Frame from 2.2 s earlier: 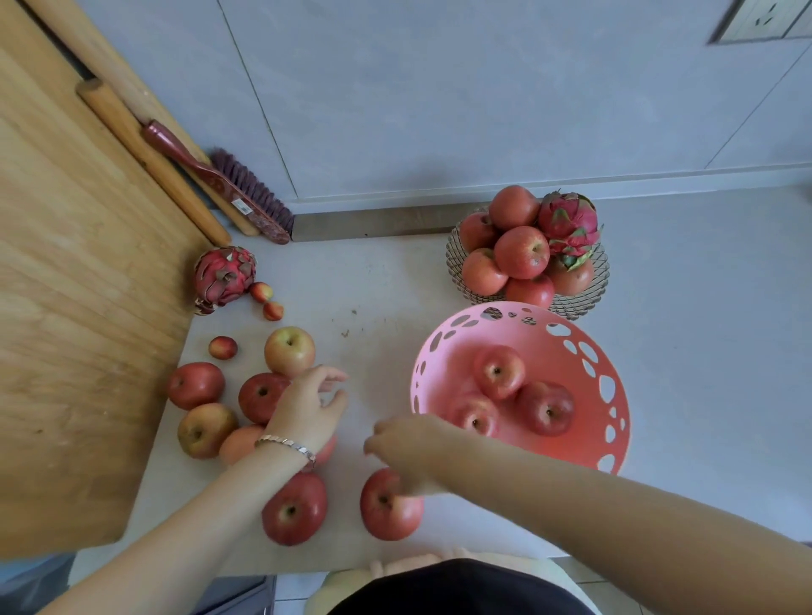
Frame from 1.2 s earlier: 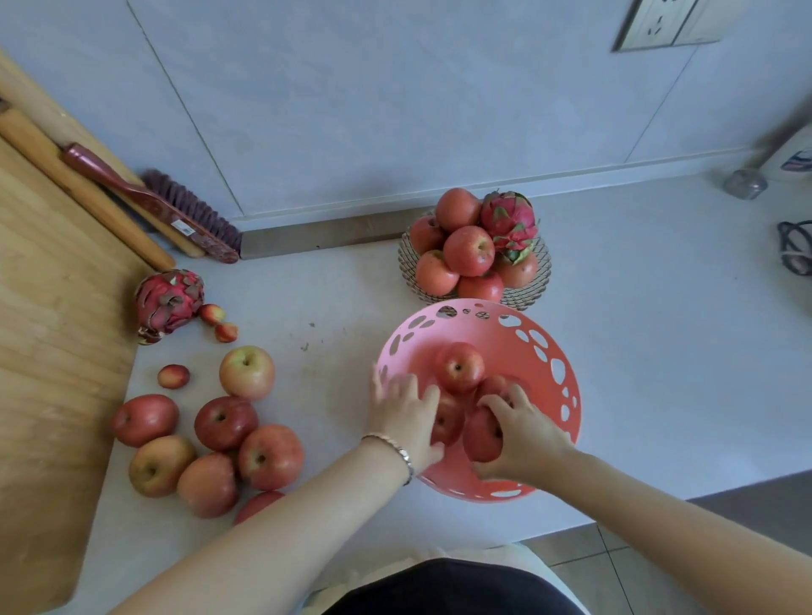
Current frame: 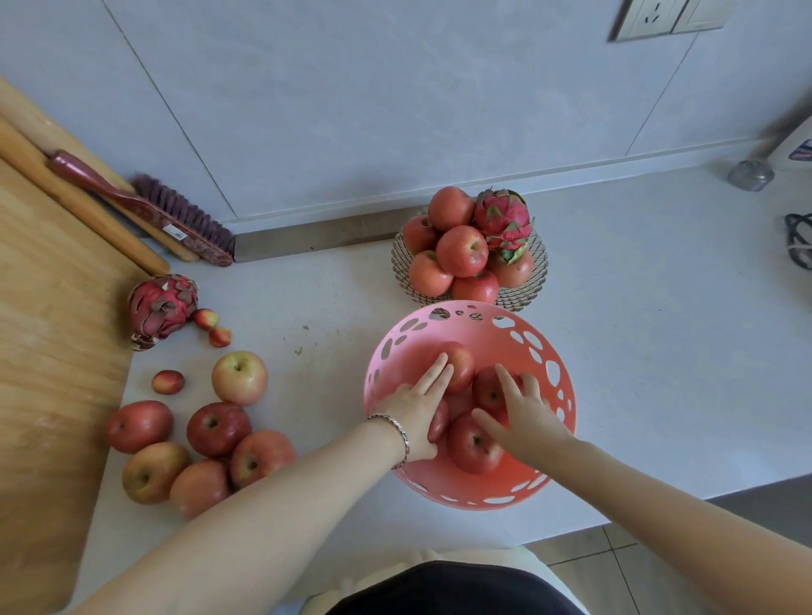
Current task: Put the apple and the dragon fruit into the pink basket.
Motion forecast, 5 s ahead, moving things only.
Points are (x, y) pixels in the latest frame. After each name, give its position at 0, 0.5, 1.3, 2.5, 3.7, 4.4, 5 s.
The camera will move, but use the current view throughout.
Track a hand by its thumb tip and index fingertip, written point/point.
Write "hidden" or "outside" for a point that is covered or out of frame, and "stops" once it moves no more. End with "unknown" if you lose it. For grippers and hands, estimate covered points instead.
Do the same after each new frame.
orange-red apple: (261, 459) (261, 459) (363, 390) (487, 338) stops
yellow-green apple: (240, 378) (240, 378) (240, 378) (240, 378) (240, 378) (245, 361) (387, 375)
left hand: (428, 443)/(450, 361) (364, 385)/(357, 361) (359, 381)/(378, 359) (460, 414)/(462, 362) (441, 415)/(458, 367) (269, 375)/(247, 342) (420, 384)/(388, 351)
right hand: (473, 411)/(496, 363) (447, 393)/(438, 377) (355, 443)/(354, 333) (496, 314)/(503, 345) (464, 357)/(507, 312) (401, 380)/(411, 347) (383, 432)/(360, 343)

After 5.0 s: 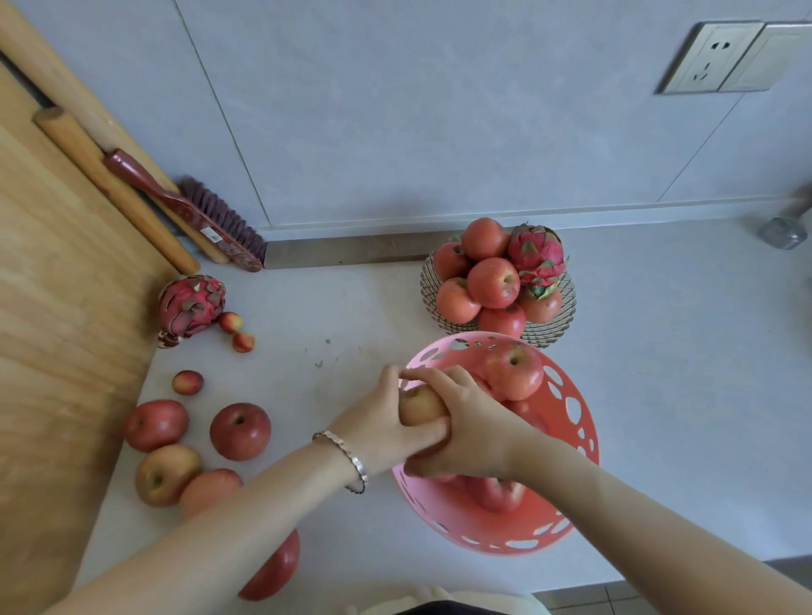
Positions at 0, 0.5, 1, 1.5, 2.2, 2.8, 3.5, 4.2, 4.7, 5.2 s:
yellow-green apple: (422, 407) (431, 393) stops
dark red apple: (240, 431) (240, 431) (240, 428) (381, 387) (483, 448) (458, 509) (458, 510) (459, 502) (466, 505) (471, 502)
large red apple: (270, 566) (270, 566) (270, 566) (270, 566) (270, 566) (270, 566) (297, 514) (427, 450) stops
left hand: (455, 420)/(419, 380) (376, 411)/(375, 381) (282, 436)/(252, 388) (420, 417)/(385, 328) (415, 431)/(425, 395) (391, 473)/(393, 443) (320, 541)/(295, 489) (424, 480)/(438, 412) (423, 481)/(451, 411) (423, 483)/(456, 416)
right hand: (410, 464)/(394, 369) (415, 435)/(428, 375) (408, 403)/(429, 360) (371, 447)/(363, 353) (474, 491)/(463, 414) (474, 518)/(425, 471) (408, 445)/(370, 409) (458, 544)/(436, 459) (460, 561)/(449, 469) (464, 557)/(439, 448)

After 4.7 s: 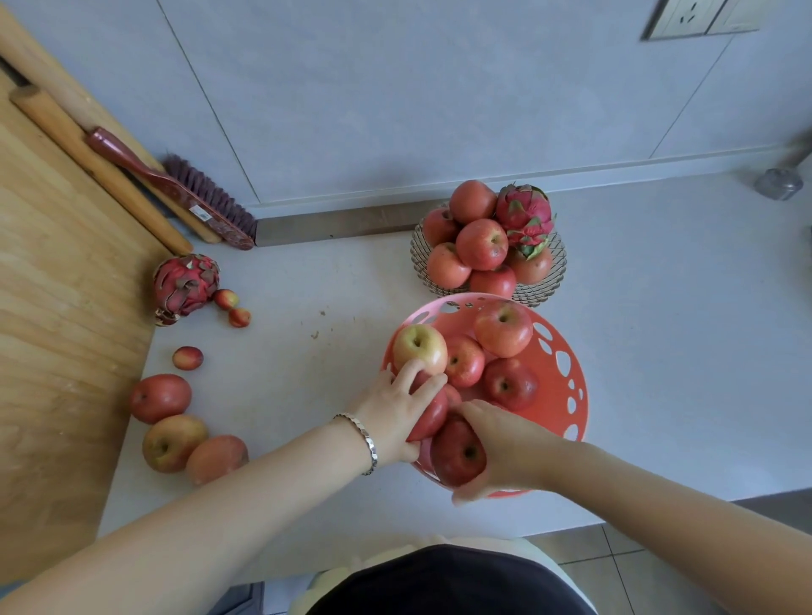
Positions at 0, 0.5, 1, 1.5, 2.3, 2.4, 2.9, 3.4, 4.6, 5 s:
orange-red apple: (502, 328) (502, 328) (502, 328) (502, 328) hidden hidden hidden (499, 325) (522, 327) (522, 327)
pinkish apple: (217, 460) (217, 460) (217, 460) (224, 462) (458, 309) (452, 314) (460, 310) (461, 304) (463, 314) (463, 314)
left hand: (417, 435)/(442, 368) (418, 437)/(448, 373) (403, 418)/(405, 343) (250, 471)/(234, 423) (424, 354)/(426, 322) (433, 350)/(427, 315) (482, 335)/(448, 276) (473, 328)/(457, 279) (270, 406)/(243, 376) (203, 440)/(188, 414)
right hand: (453, 502)/(442, 422) (456, 498)/(432, 403) (430, 463)/(434, 381) (358, 389)/(351, 360) (441, 346)/(442, 286) (441, 354)/(439, 297) (463, 353)/(447, 273) (488, 354)/(499, 293) (402, 337)/(391, 322) (351, 368)/(342, 361)

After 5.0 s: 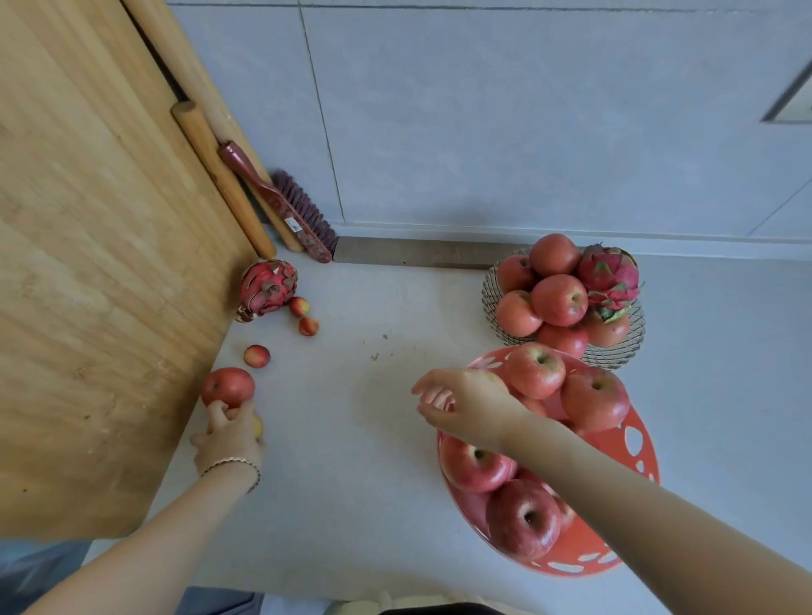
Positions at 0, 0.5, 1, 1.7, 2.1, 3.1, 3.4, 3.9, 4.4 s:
yellow-orange apple: (244, 427) (518, 387) (619, 477) (618, 507) (618, 507) (618, 507) (620, 500) (642, 463) (639, 469)
red apple: (227, 388) (227, 388) (227, 388) (227, 388) (230, 383) (535, 394) (610, 446) (651, 515) (629, 527)
left hand: (261, 438)/(251, 409) (523, 367)/(504, 351) (539, 445)/(550, 444) (465, 410)/(480, 406) (245, 393)/(219, 358) (570, 442)/(540, 367) (633, 492)/(603, 405) (660, 548)/(621, 475) (616, 561)/(584, 477)
right hand: (421, 403)/(411, 393) (472, 426)/(492, 346) (610, 504)/(596, 436) (525, 437)/(527, 404) (372, 376)/(371, 361) (520, 457)/(506, 353) (610, 534)/(575, 459) (629, 495)/(596, 412) (640, 510)/(605, 435)

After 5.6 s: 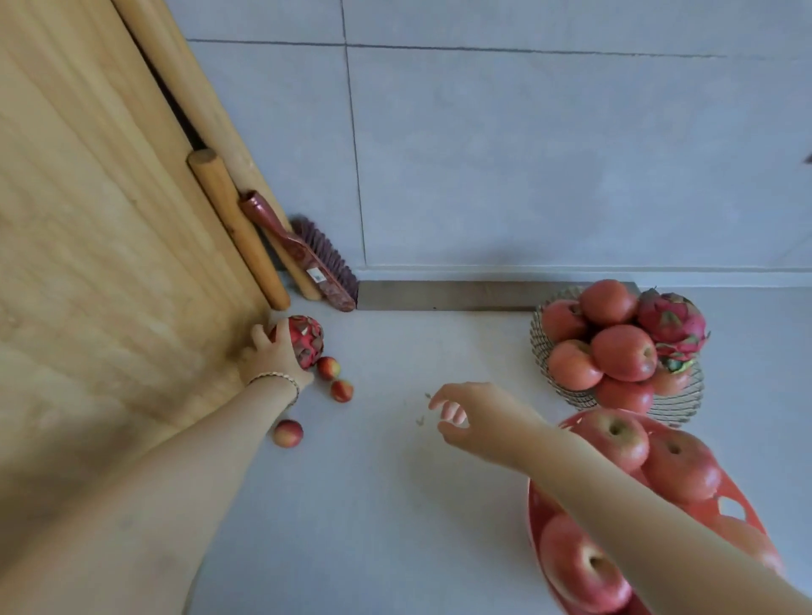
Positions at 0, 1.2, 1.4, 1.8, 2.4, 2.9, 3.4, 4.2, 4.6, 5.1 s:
pink plastic basket: (650, 526) (650, 526) (650, 549) (620, 539) (587, 527) (491, 476) (486, 469) stops
withered dragon fruit: (298, 341) (741, 467) (690, 494) (610, 509) (488, 451) stops
small dark red nectarine: (288, 434) (288, 434) (288, 434) (288, 434) (288, 434) (288, 434) hidden hidden (406, 354) (463, 431)
small yellow-red nectarine: (327, 368) (327, 368) (327, 368) (327, 368) (327, 368) (327, 368) (327, 368) (330, 364) (424, 345) (479, 416)
small orange-red nectarine: (341, 391) (341, 391) (341, 391) (341, 391) (341, 391) (341, 391) (341, 391) (413, 331) (541, 358) (536, 422)
left hand: (314, 377)/(285, 324) (546, 466)/(541, 452) (532, 506)/(549, 512) (506, 496)/(522, 510) (474, 485)/(482, 501) (380, 459)/(390, 469) (294, 420)/(284, 395) (327, 370)/(327, 360) (456, 352)/(432, 341) (509, 427)/(494, 405)
right hand: (436, 421)/(423, 407) (730, 536)/(734, 416) (698, 577)/(687, 452) (614, 568)/(612, 458) (668, 457)/(655, 487) (554, 406)/(555, 430) (394, 356)/(392, 329) (405, 346)/(392, 316) (527, 382)/(520, 345) (538, 441)/(528, 406)

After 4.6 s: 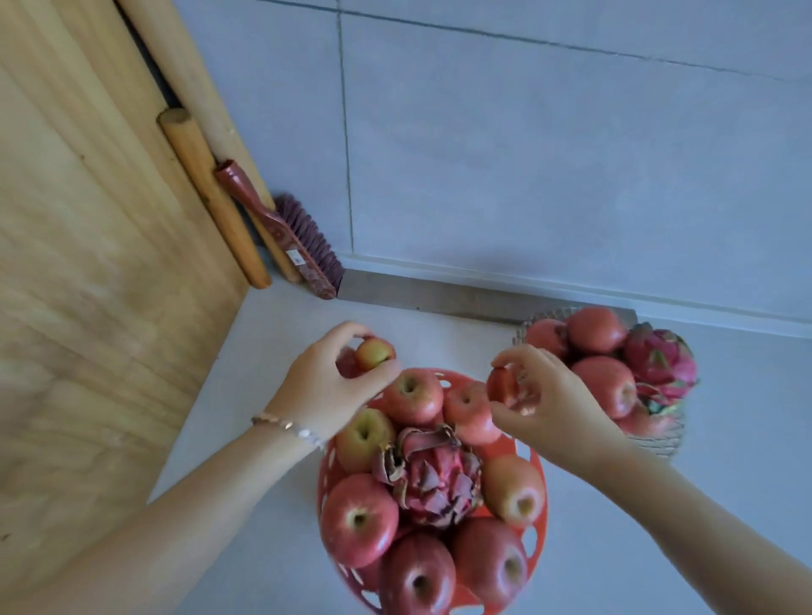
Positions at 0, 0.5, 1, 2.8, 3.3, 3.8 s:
pink plastic basket: (433, 492) (433, 492) (433, 492) (429, 491) (424, 367) (427, 348)
small dark red nectarine: (349, 363) (394, 458) hidden (456, 356) stops
small yellow-red nectarine: (374, 354) (419, 444) (509, 519) (481, 341) stops
small orange-red nectarine: (504, 385) (492, 451) stops
left hand: (406, 368)/(385, 350) (448, 459)/(435, 432) (522, 558)/(515, 481) unknown
right hand: (484, 409)/(483, 368) (489, 472)/(486, 432) (487, 533)/(493, 487) (548, 467)/(521, 488) (516, 333)/(496, 361) (489, 341)/(495, 357)

